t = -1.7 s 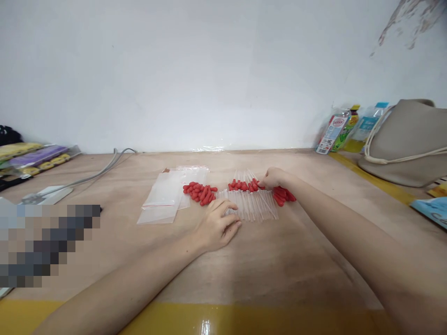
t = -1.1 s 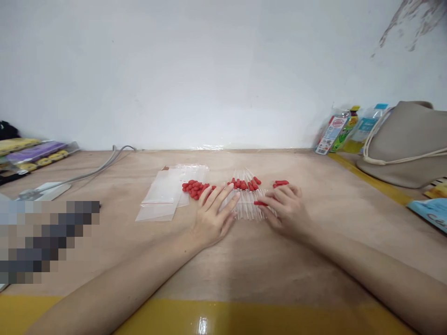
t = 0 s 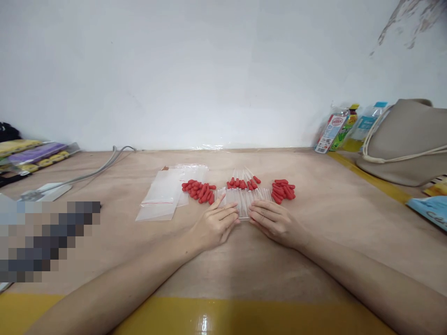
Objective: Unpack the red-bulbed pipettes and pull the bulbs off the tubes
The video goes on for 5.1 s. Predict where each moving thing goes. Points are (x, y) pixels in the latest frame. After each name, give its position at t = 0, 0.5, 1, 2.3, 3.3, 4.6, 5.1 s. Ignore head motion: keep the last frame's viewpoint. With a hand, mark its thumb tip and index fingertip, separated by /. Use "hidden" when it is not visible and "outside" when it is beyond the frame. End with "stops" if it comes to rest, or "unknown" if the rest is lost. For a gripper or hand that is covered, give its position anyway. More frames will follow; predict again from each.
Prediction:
clear pipette tube: (242, 219) (232, 210) (255, 195) hidden hidden hidden hidden
red rubber bulb: (252, 220) (277, 196) (296, 177) (291, 182) hidden hidden hidden
clear pipette tube: (249, 174) (249, 174) (249, 174) (249, 174) (252, 157) (236, 208) (240, 192)
red rubber bulb: (257, 181) (257, 181) (257, 181) (257, 181) (266, 167) hidden (303, 178)
left hand: (237, 221)/(240, 219) (224, 212)/(228, 210) (248, 201)/(254, 202) (249, 225)/(249, 223) (244, 222)/(249, 212) (226, 213)/(232, 209) (234, 199)/(241, 197)
right hand: (255, 221)/(248, 217) (273, 207)/(267, 200) (295, 177)/(298, 178) (291, 178)/(289, 178) (261, 169)/(263, 167) (280, 211)/(272, 207) (302, 184)/(298, 176)

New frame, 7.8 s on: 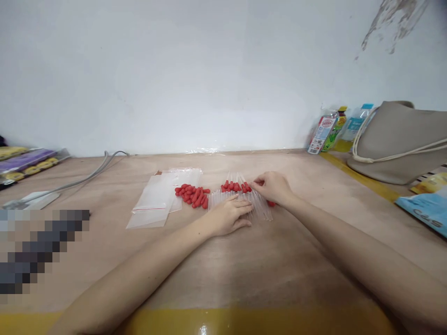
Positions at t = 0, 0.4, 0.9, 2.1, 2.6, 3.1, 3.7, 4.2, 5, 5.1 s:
clear pipette tube: (244, 179) (244, 179) (241, 171) (239, 229) (241, 231) (236, 216) (238, 200) hidden hidden hidden
red rubber bulb: (249, 187) (253, 185) (259, 182) (249, 230) (252, 233) (268, 209) (285, 186) (287, 180) (285, 183) (285, 184)
left hand: (253, 225)/(257, 209) (258, 225)/(259, 210) (253, 223)/(256, 204) (233, 230)/(239, 230) (233, 233)/(237, 233) (224, 219)/(230, 214) (229, 205)/(238, 205) (247, 219)/(246, 210) stops
right hand: (251, 183)/(255, 188) (245, 185)/(252, 188) (259, 185)/(262, 187) (252, 229)/(247, 228) (256, 231)/(250, 231) (270, 212)/(267, 206) (285, 193)/(280, 182) (288, 186)/(285, 178) (285, 182)/(284, 183) (285, 180)/(283, 182)

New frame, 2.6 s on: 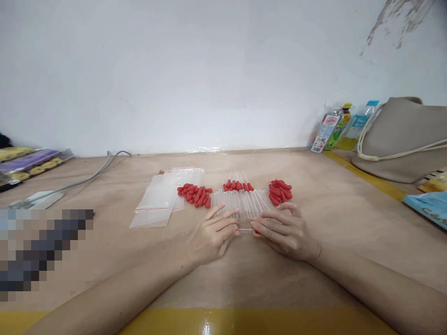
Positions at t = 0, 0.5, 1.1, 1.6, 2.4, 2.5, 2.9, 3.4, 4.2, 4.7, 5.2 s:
clear pipette tube: (244, 230) (239, 216) (241, 199) hidden hidden hidden hidden hidden hidden hidden hidden
red rubber bulb: (256, 232) (272, 208) (288, 185) (290, 179) (287, 181) (288, 183) (288, 183) hidden hidden hidden hidden
clear pipette tube: hidden hidden hidden hidden hidden hidden (246, 177) (246, 177) (243, 199) (236, 224) (231, 220)
red rubber bulb: hidden hidden hidden hidden (251, 187) (251, 187) (251, 187) (251, 187) (259, 202) (265, 199) (269, 196)
left hand: (236, 232)/(240, 232) (227, 218)/(233, 213) (232, 204)/(241, 204) (250, 218)/(249, 209) (249, 221)/(250, 211) (249, 221)/(250, 210) (248, 221)/(250, 210) (250, 221)/(250, 211) (234, 224)/(238, 202) (233, 228)/(237, 225) (219, 227)/(225, 224)
right hand: (259, 230)/(253, 230) (273, 211)/(270, 205) (288, 192)/(284, 180) (291, 184)/(288, 176) (288, 181)/(286, 182) (288, 179)/(285, 181) (288, 171)/(287, 174) (251, 182)/(254, 184) (258, 204)/(254, 198) (245, 228)/(242, 224) (259, 224)/(253, 223)

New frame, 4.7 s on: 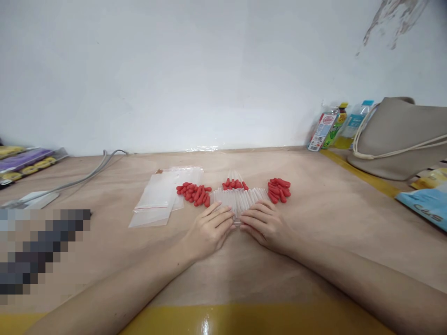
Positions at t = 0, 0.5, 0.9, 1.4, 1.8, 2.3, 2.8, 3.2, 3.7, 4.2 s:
clear pipette tube: (235, 222) (230, 219) (225, 199) (265, 196) (266, 202) (266, 202) hidden hidden hidden hidden
red rubber bulb: (263, 197) (268, 194) (272, 192) (301, 174) (292, 180) (285, 180) (286, 181) hidden hidden hidden
clear pipette tube: hidden hidden hidden hidden hidden hidden hidden (241, 177) (240, 177) (239, 196)
red rubber bulb: hidden hidden hidden hidden hidden (244, 186) (244, 186) (244, 186) (249, 191) (254, 197)
left hand: (233, 227)/(236, 223) (219, 226)/(225, 223) (212, 211)/(223, 201) (260, 198)/(264, 201) (284, 217)/(272, 208) (241, 233)/(245, 228) (242, 234)/(246, 229) (241, 234)/(245, 230) (242, 234)/(244, 231) (232, 216)/(240, 200)
right hand: (245, 226)/(241, 223) (258, 222)/(252, 221) (277, 195)/(272, 189) (299, 175)/(302, 174) (292, 182)/(294, 180) (289, 180)/(288, 179) (293, 176)/(288, 172) (264, 177)/(264, 179) (246, 186)/(248, 186) (252, 199)/(248, 193)

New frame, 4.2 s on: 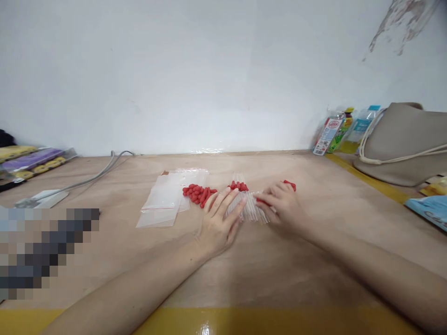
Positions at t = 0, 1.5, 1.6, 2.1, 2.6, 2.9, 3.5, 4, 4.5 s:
clear pipette tube: (246, 198) (248, 228) (248, 228) (237, 199) (267, 197) (270, 197) (273, 204) hidden hidden
red rubber bulb: (261, 200) (260, 229) (260, 229) (281, 189) (303, 175) (294, 177) (288, 186) (289, 184) hidden
left hand: (238, 218)/(247, 203) (242, 231)/(248, 229) (243, 231)/(249, 229) (232, 208)/(239, 202) (260, 200)/(265, 203) (278, 208)/(276, 209) (245, 239)/(249, 235) (240, 239)/(244, 238) (239, 240)/(243, 240)
right hand: (259, 202)/(254, 196) (267, 231)/(255, 230) (267, 231)/(256, 229) (285, 194)/(282, 190) (303, 179)/(304, 175) (297, 182)/(298, 178) (290, 188)/(289, 188) (292, 179)/(290, 183) (238, 182)/(249, 187)

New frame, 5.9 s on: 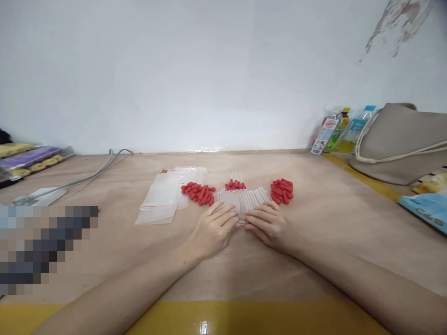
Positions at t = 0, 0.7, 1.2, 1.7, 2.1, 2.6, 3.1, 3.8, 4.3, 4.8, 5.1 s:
clear pipette tube: (240, 222) (240, 228) (239, 202) (263, 197) (267, 199) (270, 202) hidden hidden hidden hidden hidden
red rubber bulb: (253, 224) (251, 228) (287, 185) (307, 174) (295, 177) (288, 183) (288, 183) hidden hidden hidden hidden
red-bulbed pipette: hidden hidden hidden hidden hidden hidden (242, 182) (241, 182) (239, 167) (238, 224) (237, 227)
left hand: (238, 223)/(242, 220) (233, 229)/(238, 231) (232, 206)/(238, 203) (258, 198)/(261, 200) (285, 214)/(274, 207) (235, 230)/(239, 228) (236, 231)/(240, 230) (235, 231)/(237, 232) (231, 223)/(236, 214) (235, 228)/(238, 223) (233, 231)/(236, 229)
right hand: (249, 226)/(244, 221) (255, 232)/(247, 228) (289, 191)/(285, 185) (304, 179)/(306, 174) (298, 180)/(297, 177) (291, 182)/(291, 183) (293, 176)/(290, 175) (240, 184)/(243, 185) (246, 171)/(244, 167) (247, 227)/(242, 223) (248, 230)/(241, 227)

